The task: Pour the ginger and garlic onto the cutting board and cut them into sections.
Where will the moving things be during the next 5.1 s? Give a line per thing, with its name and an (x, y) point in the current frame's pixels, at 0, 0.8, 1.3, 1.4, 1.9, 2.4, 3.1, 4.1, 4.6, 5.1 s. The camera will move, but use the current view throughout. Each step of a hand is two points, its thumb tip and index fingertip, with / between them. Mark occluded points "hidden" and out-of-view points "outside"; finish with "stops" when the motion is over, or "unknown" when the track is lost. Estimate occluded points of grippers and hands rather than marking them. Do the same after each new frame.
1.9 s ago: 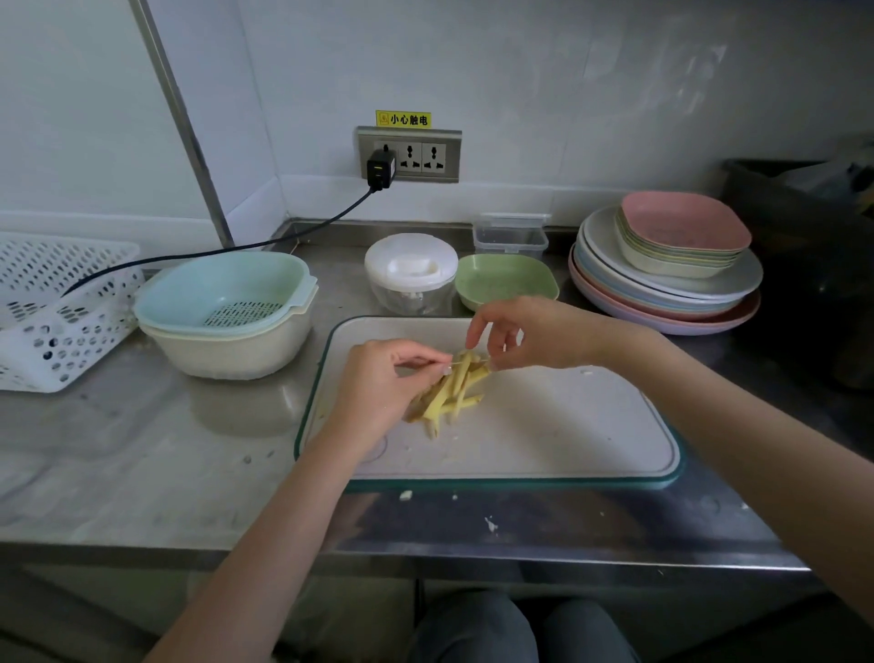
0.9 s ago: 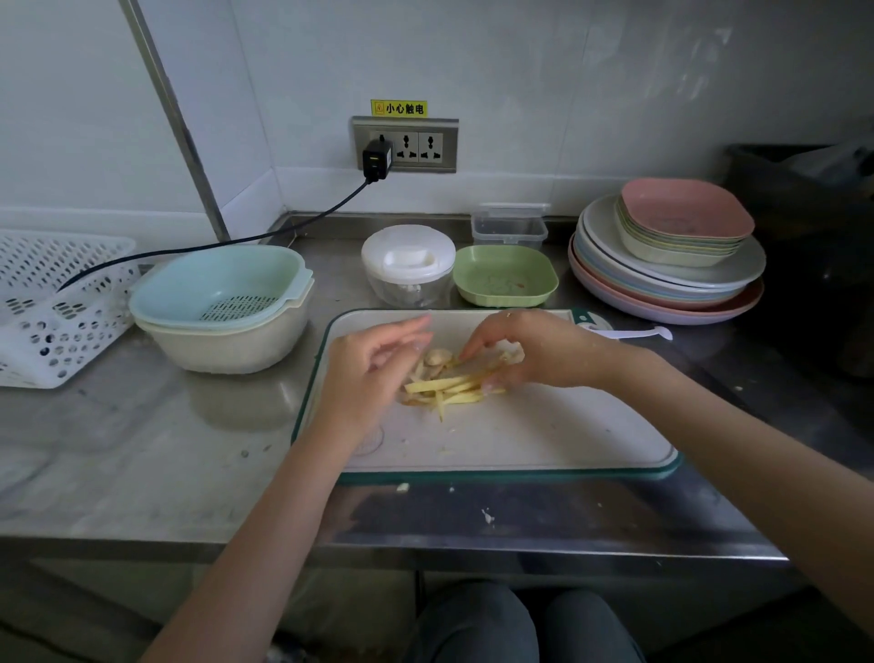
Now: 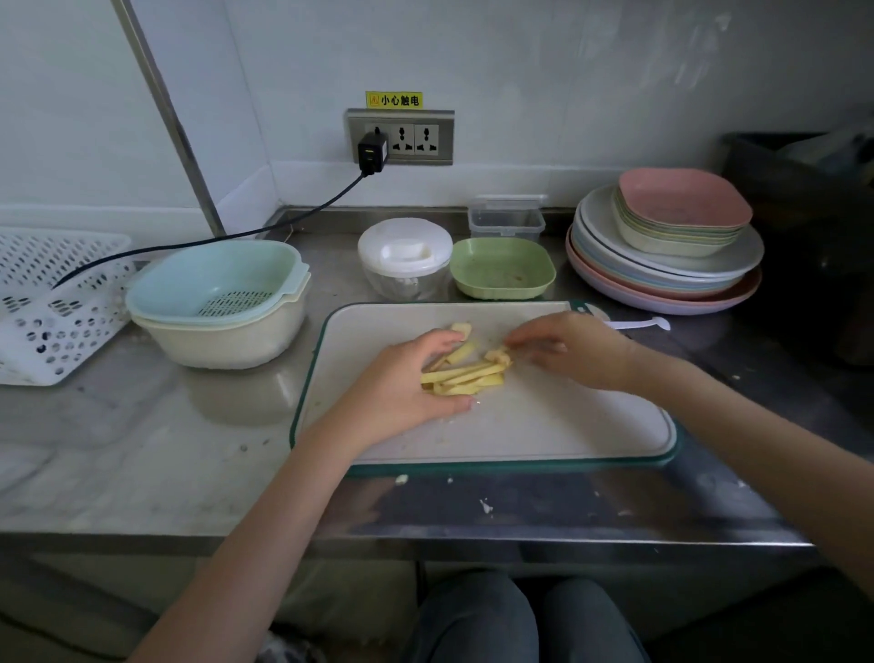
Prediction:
yellow ginger strips: (462, 376) (470, 380) (480, 382) (484, 382) (496, 383) (487, 379) (509, 373) (498, 385) (495, 388) (493, 392)
peeled garlic clove: (498, 357) (519, 370) (534, 380) (534, 382) (560, 313) (494, 333) stops
cleaver with black handle: hidden (799, 439) (799, 439) (799, 439) (799, 439) (799, 439) (799, 439) (645, 455) (598, 462) (551, 435)
left hand: (473, 405)/(466, 332) (462, 404)/(470, 346) (430, 402)/(446, 369) (432, 397)/(449, 369) (440, 371)/(478, 353) (456, 329)/(462, 303) (513, 386)/(516, 350) (482, 413)/(479, 361) (483, 407)/(487, 373) (482, 406)/(489, 375)
right hand: (528, 356)/(508, 342) (503, 390)/(489, 360) (538, 401)/(523, 365) (535, 390)/(524, 370) (549, 313)/(553, 307) (520, 298)/(503, 302) (700, 407)/(757, 380) (626, 419)/(635, 427) (586, 423)/(598, 432) (557, 416)/(566, 421)

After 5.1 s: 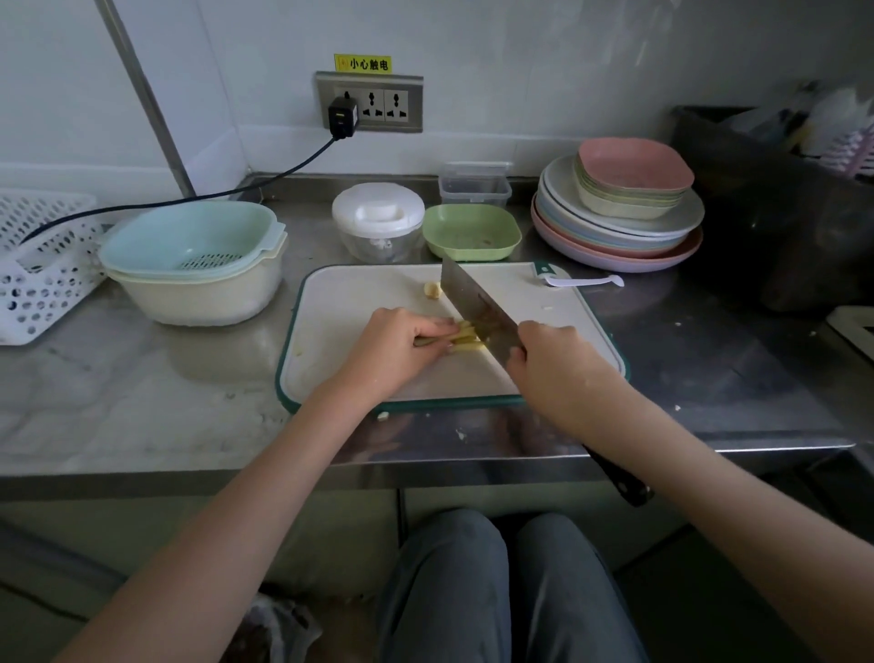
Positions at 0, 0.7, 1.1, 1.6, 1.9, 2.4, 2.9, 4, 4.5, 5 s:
yellow ginger strips: (462, 336) (472, 330) (458, 332) (458, 334) (457, 335) (442, 330) (439, 329) (421, 327) (429, 326) (404, 323)
peeled garlic clove: (432, 290) (442, 245) (422, 267) (410, 275) (418, 265) (398, 261) (390, 266) (374, 272) (378, 246) (360, 270)
cleaver with black handle: (501, 334) (518, 299) (485, 318) (462, 312) (480, 312) (454, 311) (435, 301) (429, 313) (442, 298) (403, 307)
left hand: (451, 349)/(458, 322) (450, 341)/(457, 318) (445, 336)/(449, 320) (446, 333)/(452, 321) (443, 347)/(448, 316) (431, 333)/(432, 323) (430, 330)/(436, 324) (412, 333)/(421, 327) (403, 335)/(397, 311) (410, 333)/(419, 328)
right hand: (516, 351)/(523, 354) (531, 302)/(537, 327) (501, 329)/(510, 346) (488, 328)/(490, 332) (504, 314)/(514, 338) (475, 322)/(480, 332) (465, 317)/(467, 320) (452, 316)/(457, 319) (465, 295)/(472, 315) (431, 319)/(437, 312)

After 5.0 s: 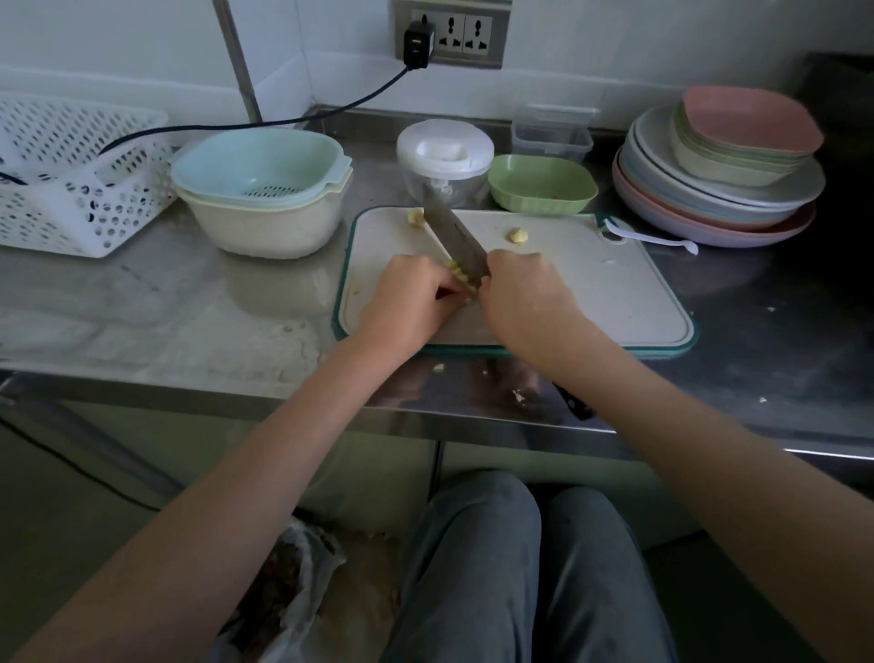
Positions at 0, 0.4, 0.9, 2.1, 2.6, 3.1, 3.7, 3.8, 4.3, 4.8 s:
yellow ginger strips: (462, 279) (500, 283) (500, 283) (539, 278) (522, 260) stops
peeled garlic clove: (417, 217) (443, 160) (511, 175) (521, 236) (481, 181) (606, 277) (615, 272) (616, 274) (611, 276) (608, 272)
cleaver with black handle: (471, 258) (519, 243) (592, 248) (590, 306) (575, 275) (660, 286) (630, 298) (653, 284) (622, 299) (629, 284)
left hand: (465, 291)/(476, 286) (457, 272)/(467, 247) (462, 194)/(465, 139) (500, 250)/(501, 242) (463, 201)/(459, 187) (561, 297)/(553, 283) (564, 285)/(565, 278) stops
right hand: (491, 278)/(497, 271) (535, 261)/(540, 282) (617, 265)/(636, 289) (608, 330)/(609, 328) (596, 298)/(600, 300) (675, 295)/(680, 321) (645, 304)/(651, 326) (673, 293)/(670, 318) (636, 308)/(645, 326) (652, 289)/(649, 317)

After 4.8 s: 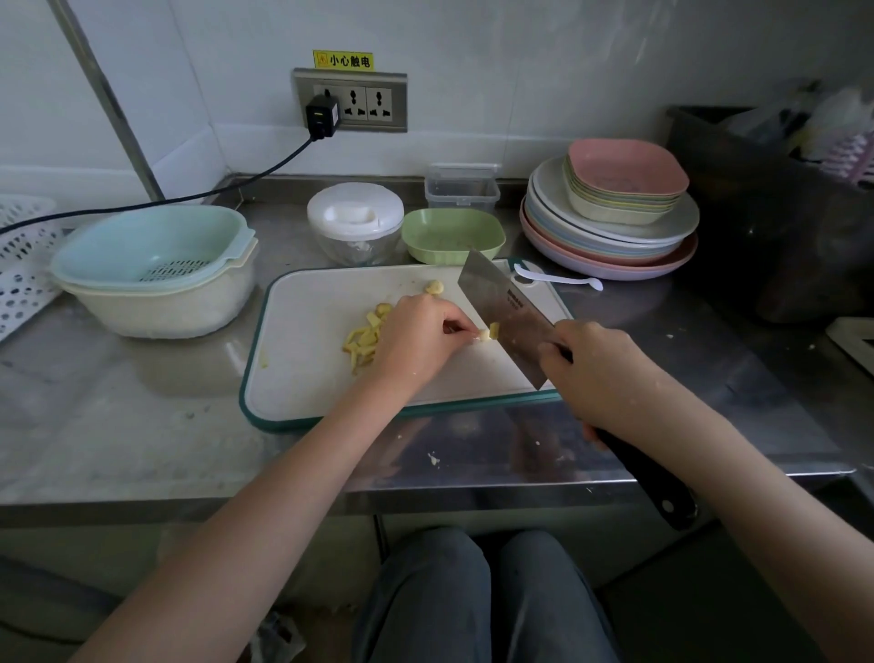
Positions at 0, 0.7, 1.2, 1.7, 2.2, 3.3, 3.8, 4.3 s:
peeled garlic clove: (434, 287) (426, 277) (443, 277) (488, 339) (489, 340) (471, 332) stops
cleaver with black handle: (527, 332) (547, 305) (558, 313) (540, 335) (537, 320) (501, 324) (532, 293) (582, 290)
left hand: (477, 330)/(477, 326) (442, 281)/(431, 260) (443, 288)/(451, 274) (481, 341)/(476, 329) (485, 342)/(482, 333) (448, 321)/(451, 318) (471, 315)/(505, 257) (380, 283)/(400, 263)
right hand: (547, 336)/(549, 362) (568, 322)/(572, 349) (580, 324)/(580, 353) (560, 344)/(564, 371) (560, 333)/(571, 362) (522, 339)/(530, 352) (555, 310)/(562, 336) (604, 304)/(622, 293)

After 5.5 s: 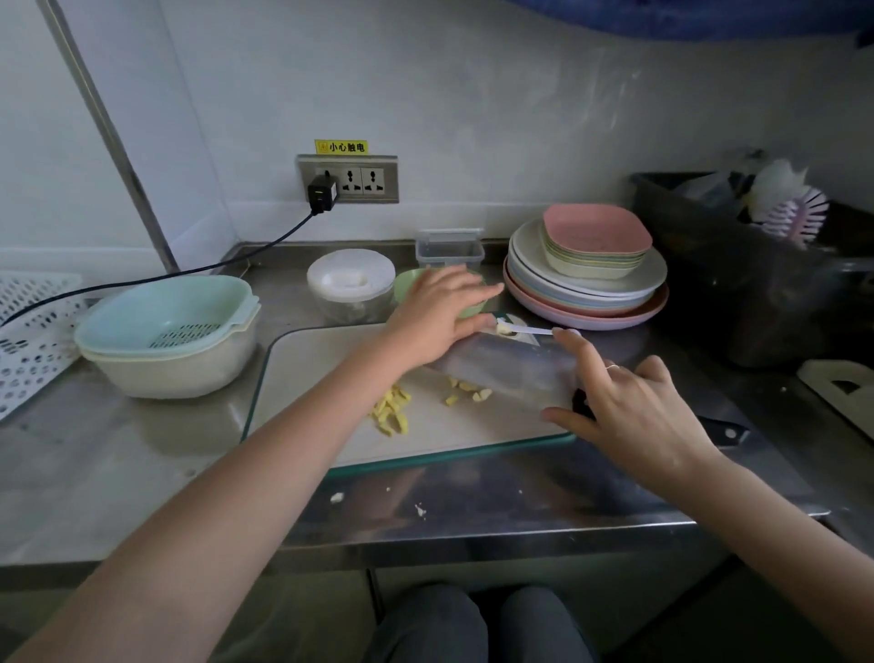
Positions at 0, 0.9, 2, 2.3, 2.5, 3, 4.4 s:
cleaver with black handle: (535, 379) (531, 362) (507, 362) (409, 382) (392, 380) (470, 379) (572, 426)
clear chopper bowl with blades: (352, 305) (352, 305) (352, 305) (352, 305) (352, 305) (352, 305) (343, 351)
round white chopper lid: (351, 275) (351, 275) (351, 275) (351, 275) (351, 275) (351, 275) (374, 314)
left hand: (491, 318)/(497, 283) (362, 343)/(353, 336) (399, 315)/(427, 328) (351, 338)/(355, 335) (351, 333)/(364, 335) (370, 306)/(306, 258) (315, 325)/(303, 279)
right hand: (543, 408)/(564, 330) (566, 370)/(570, 393) (541, 374)/(536, 363) (458, 419)/(452, 407) (438, 385)/(435, 388) (502, 410)/(498, 395) (320, 336)/(365, 257)

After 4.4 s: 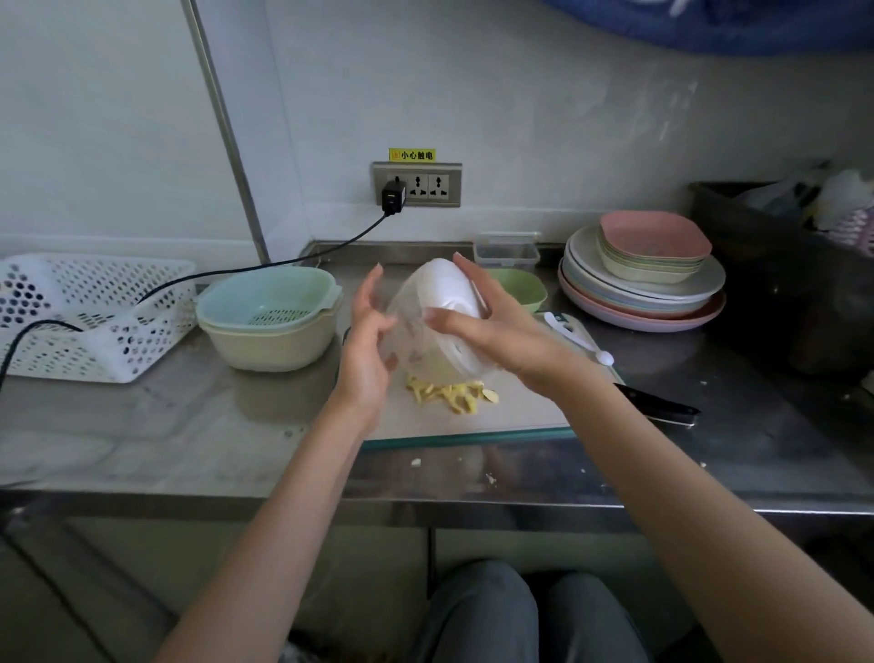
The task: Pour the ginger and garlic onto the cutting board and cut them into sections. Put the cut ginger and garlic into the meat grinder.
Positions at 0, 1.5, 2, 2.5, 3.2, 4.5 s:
clear chopper bowl with blades: (426, 332) (453, 319) outside hidden (866, 364) (368, 374)
round white chopper lid: (455, 301) (564, 344) (564, 344) (564, 344) (564, 344) (459, 284)
left hand: (409, 306)/(394, 269) (372, 291)/(409, 304) outside unknown
right hand: (417, 314)/(449, 251) (448, 316)/(468, 297) outside unknown

